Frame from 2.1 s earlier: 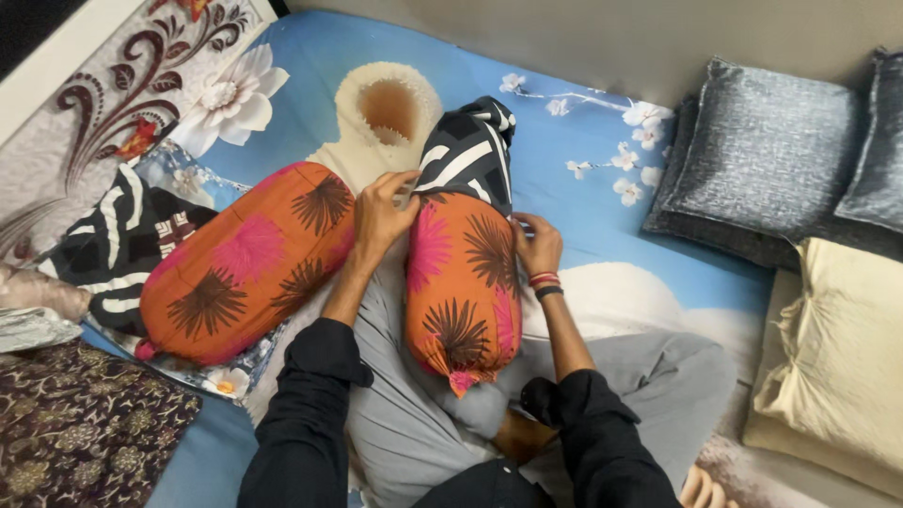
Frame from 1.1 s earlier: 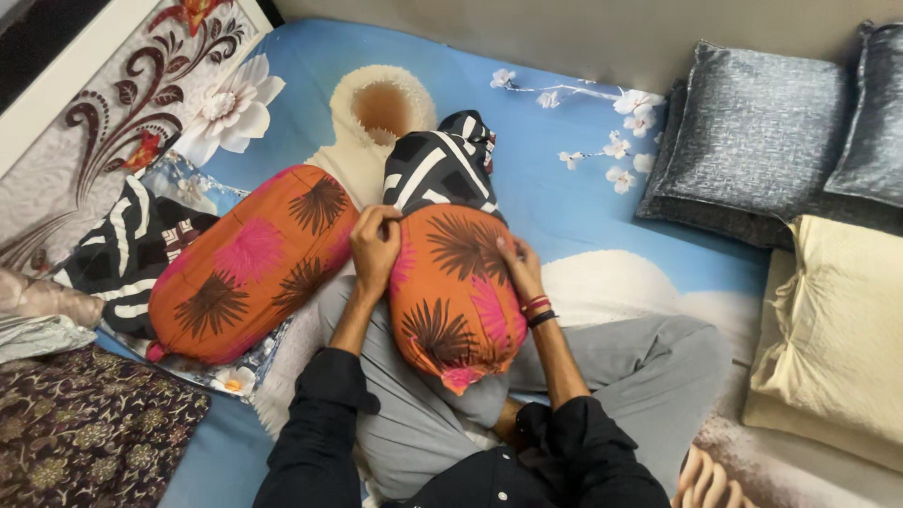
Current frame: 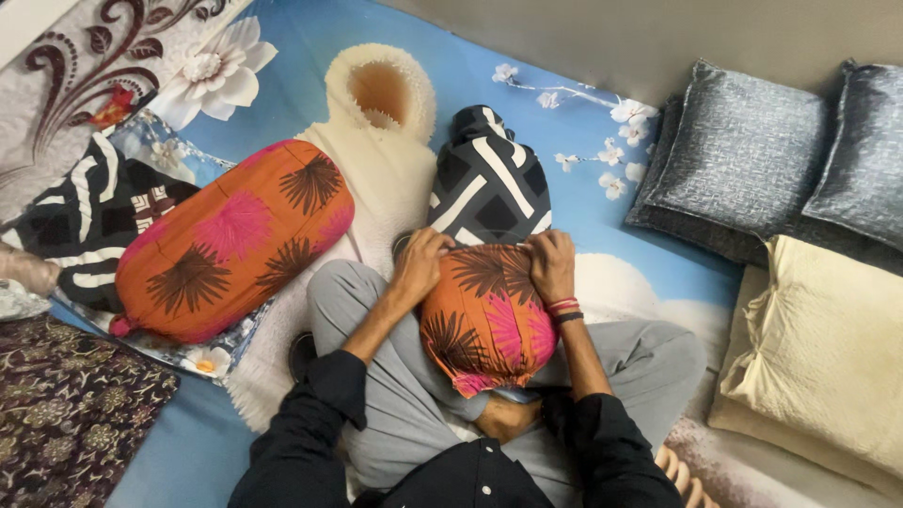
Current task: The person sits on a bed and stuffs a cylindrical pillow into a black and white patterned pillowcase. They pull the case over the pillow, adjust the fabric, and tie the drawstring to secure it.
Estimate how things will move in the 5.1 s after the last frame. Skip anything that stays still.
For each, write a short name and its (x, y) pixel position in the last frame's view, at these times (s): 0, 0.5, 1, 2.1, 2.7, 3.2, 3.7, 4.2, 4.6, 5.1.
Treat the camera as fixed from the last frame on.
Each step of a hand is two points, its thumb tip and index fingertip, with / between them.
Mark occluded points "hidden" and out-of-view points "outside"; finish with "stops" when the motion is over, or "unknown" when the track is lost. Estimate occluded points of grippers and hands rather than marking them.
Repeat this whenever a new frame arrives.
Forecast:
orange and pink bolster pillow: (488, 303) (504, 256) (516, 269) (512, 274) (471, 280) (451, 275) (442, 273) (448, 253) (456, 263) (514, 243)
black and white patterned pillowcase: (488, 183) (513, 149) (516, 156) (562, 152) (504, 145) (478, 143) (457, 148) (425, 140) (438, 146) (507, 125)
left hand: (442, 251)/(446, 245) (461, 197)/(465, 184) (549, 200)/(554, 193) (527, 203)/(516, 192) (478, 203)/(469, 188) (485, 199)/(475, 186) (453, 208)/(448, 188) (446, 171)/(437, 165) (469, 188)/(459, 185) (506, 180)/(506, 161)
right hand: (530, 247)/(532, 243) (557, 205)/(569, 188) (574, 213)/(576, 208) (530, 232)/(584, 213) (473, 217)/(542, 192) (437, 242)/(483, 207) (493, 241)/(495, 239) (505, 223)/(495, 223) (482, 226)/(511, 197) (503, 234)/(549, 189)

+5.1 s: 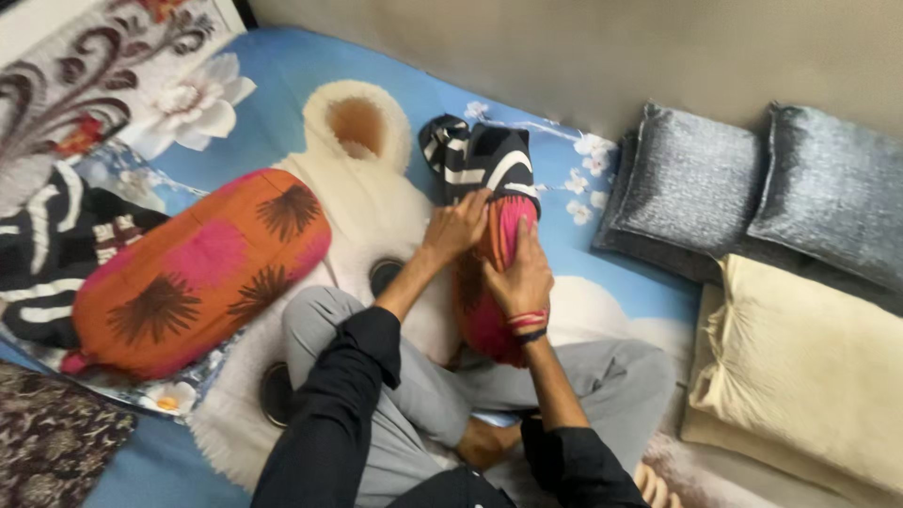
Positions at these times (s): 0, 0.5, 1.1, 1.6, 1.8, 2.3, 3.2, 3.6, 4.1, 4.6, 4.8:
orange and pink bolster pillow: (497, 268) (491, 278) (486, 269) (473, 280) (460, 282) (448, 281) (467, 260) (460, 270) (442, 273) (439, 286) (440, 293)
black and white patterned pillowcase: (484, 161) (481, 166) (483, 164) (464, 174) (454, 174) (438, 174) (478, 156) (475, 160) (448, 155) (444, 166) (447, 171)
left hand: (486, 210)/(484, 193) (491, 232)/(489, 227) (494, 211)/(495, 195) (457, 224)/(459, 218) (434, 224)/(439, 211) (437, 206)/(437, 206) (471, 200)/(475, 183) (449, 224)/(455, 209) (441, 219)/(406, 201) (429, 230)/(401, 213) (424, 231)/(403, 212)
right hand: (486, 260)/(526, 217) (471, 261)/(507, 223) (460, 273)/(519, 237) (430, 283)/(480, 230) (508, 242)/(504, 243) (509, 251)/(509, 257) (472, 253)/(475, 228) (475, 255)/(472, 248) (464, 203)/(466, 199) (441, 226)/(451, 215) (441, 244)/(446, 238)

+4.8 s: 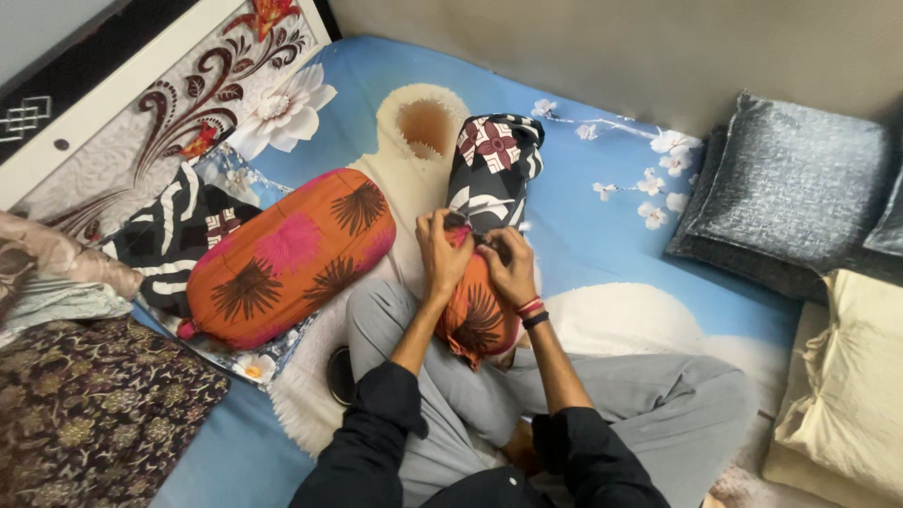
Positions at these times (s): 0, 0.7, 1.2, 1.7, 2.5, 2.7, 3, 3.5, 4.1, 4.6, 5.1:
orange and pink bolster pillow: (477, 294) (473, 287) (515, 286) (517, 313) (517, 313) (517, 313) (539, 316) (519, 330) (528, 319) (529, 324) (538, 319)
black and white patterned pillowcase: (492, 172) (470, 180) (527, 168) (521, 209) (521, 196) (518, 185) (527, 189) (529, 209) (548, 206) (550, 213) (563, 206)
left hand: (470, 231)/(449, 211) (420, 227)/(430, 233) (454, 236)/(458, 233) (447, 179)/(441, 186) (477, 102)/(471, 100) (499, 142)/(493, 133) (569, 259)/(561, 247) (582, 278)/(565, 269) (592, 260)/(595, 255) (580, 279)/(597, 264) (514, 276)/(525, 263)
right hand: (482, 245)/(487, 239) (531, 248)/(532, 253) (583, 246)/(582, 267) (586, 222)/(589, 247) (585, 147)/(586, 144) (600, 180)/(602, 174) (583, 275)/(589, 261) (575, 281)/(603, 275) (570, 297)/(591, 281) (576, 292)/(591, 279) (578, 282)/(582, 263)

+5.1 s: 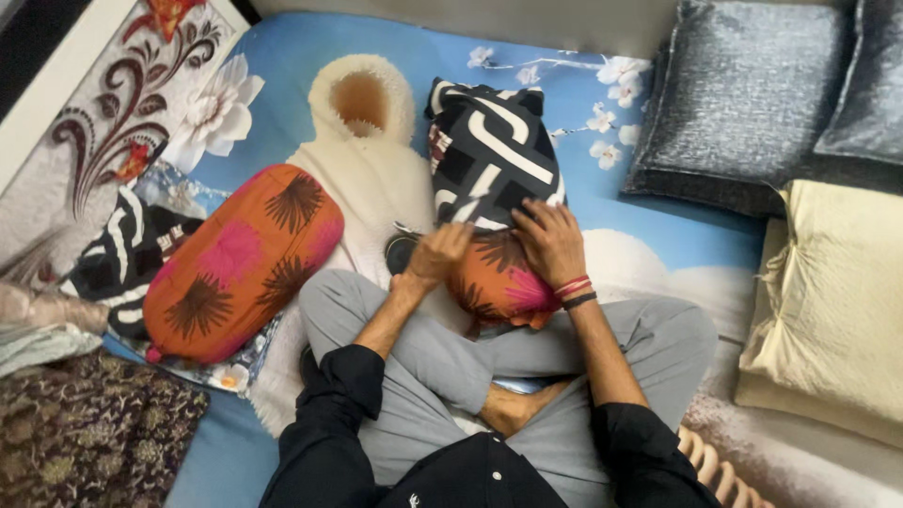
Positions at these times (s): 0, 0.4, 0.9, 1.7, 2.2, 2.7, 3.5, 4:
orange and pink bolster pillow: (497, 275) (491, 271) (508, 266) (524, 260) (504, 263) (516, 255) (503, 234) (504, 238)
black and white patterned pillowcase: (491, 158) (469, 159) (477, 162) (481, 159) (479, 156) (477, 155) (463, 133) (474, 136)
left hand: (461, 238)/(469, 224) (447, 236)/(450, 224) (428, 245)/(427, 233) (442, 253)/(441, 249) (440, 244)/(436, 232) (497, 231)/(496, 207) (437, 204)/(429, 191) (422, 205)/(425, 203)
right hand: (518, 232)/(518, 213) (520, 236)/(513, 228) (450, 323)/(452, 251) (457, 280)/(453, 241) (483, 268)/(502, 233) (532, 239)/(549, 221) (448, 279)/(450, 243) (449, 271)/(466, 223)

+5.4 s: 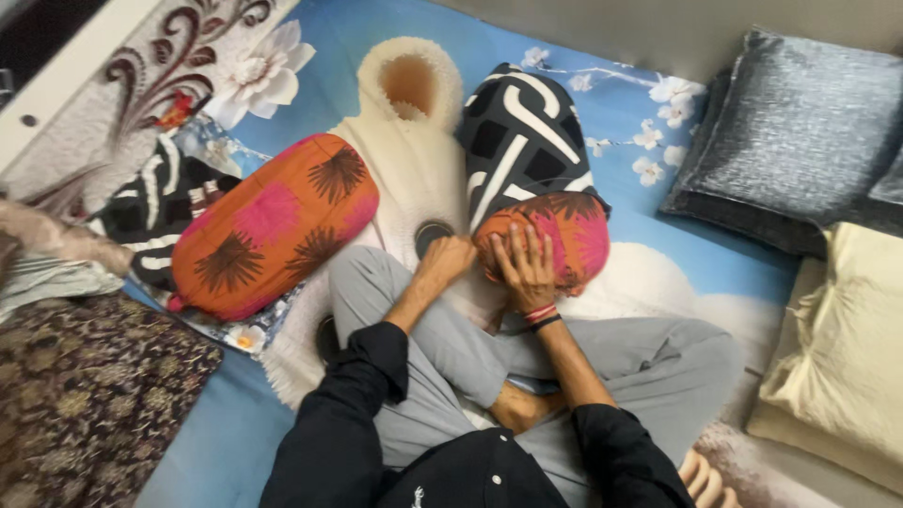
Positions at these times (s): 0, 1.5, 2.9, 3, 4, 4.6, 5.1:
orange and pink bolster pillow: (543, 240) (543, 254) (538, 268) (530, 264) (524, 252) (581, 255) (587, 265)
black and white patterned pillowcase: (525, 144) (534, 149) (522, 157) (521, 158) (516, 152) (565, 145) (582, 157)
left hand: (469, 248)/(461, 253) (597, 200)/(596, 197) (501, 246)/(509, 228) (483, 243)/(494, 222) (491, 225)/(485, 227) (578, 208)/(594, 190) (592, 247)/(595, 242)
right hand: (501, 263)/(496, 235) (578, 250)/(585, 238) (571, 245)/(600, 246) (563, 246)/(599, 241) (505, 271)/(545, 234) (607, 257)/(619, 249) (604, 260)/(611, 254)

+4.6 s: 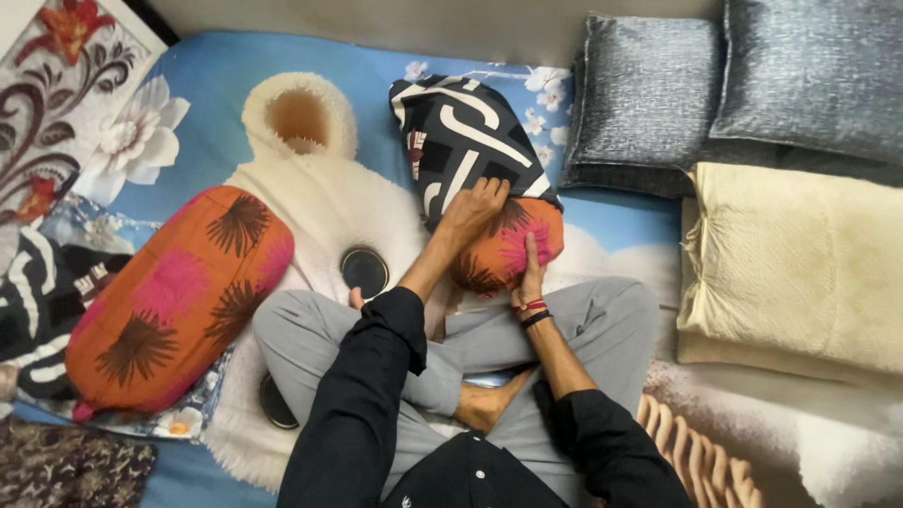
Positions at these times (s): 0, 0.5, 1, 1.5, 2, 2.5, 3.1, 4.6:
orange and pink bolster pillow: (508, 243) (515, 250) (491, 245) (489, 248) (509, 243) (531, 244) (511, 261) (504, 255)
black and white patterned pillowcase: (466, 145) (483, 154) (472, 150) (469, 155) (469, 164) (472, 158) (483, 159) (457, 147)
left hand: (493, 201)/(502, 181) (515, 233)/(516, 228) (425, 226)/(429, 205) (419, 245)/(415, 240) (450, 270)/(438, 261) (527, 223)/(520, 202) (556, 227)/(544, 219) (496, 242)/(480, 213)
right hand: (530, 238)/(539, 228) (529, 242)/(533, 235) (499, 246)/(548, 245) (480, 262)/(506, 248) (490, 248)/(484, 244) (533, 243)/(543, 232) (508, 258)/(545, 250) (485, 246)/(525, 215)

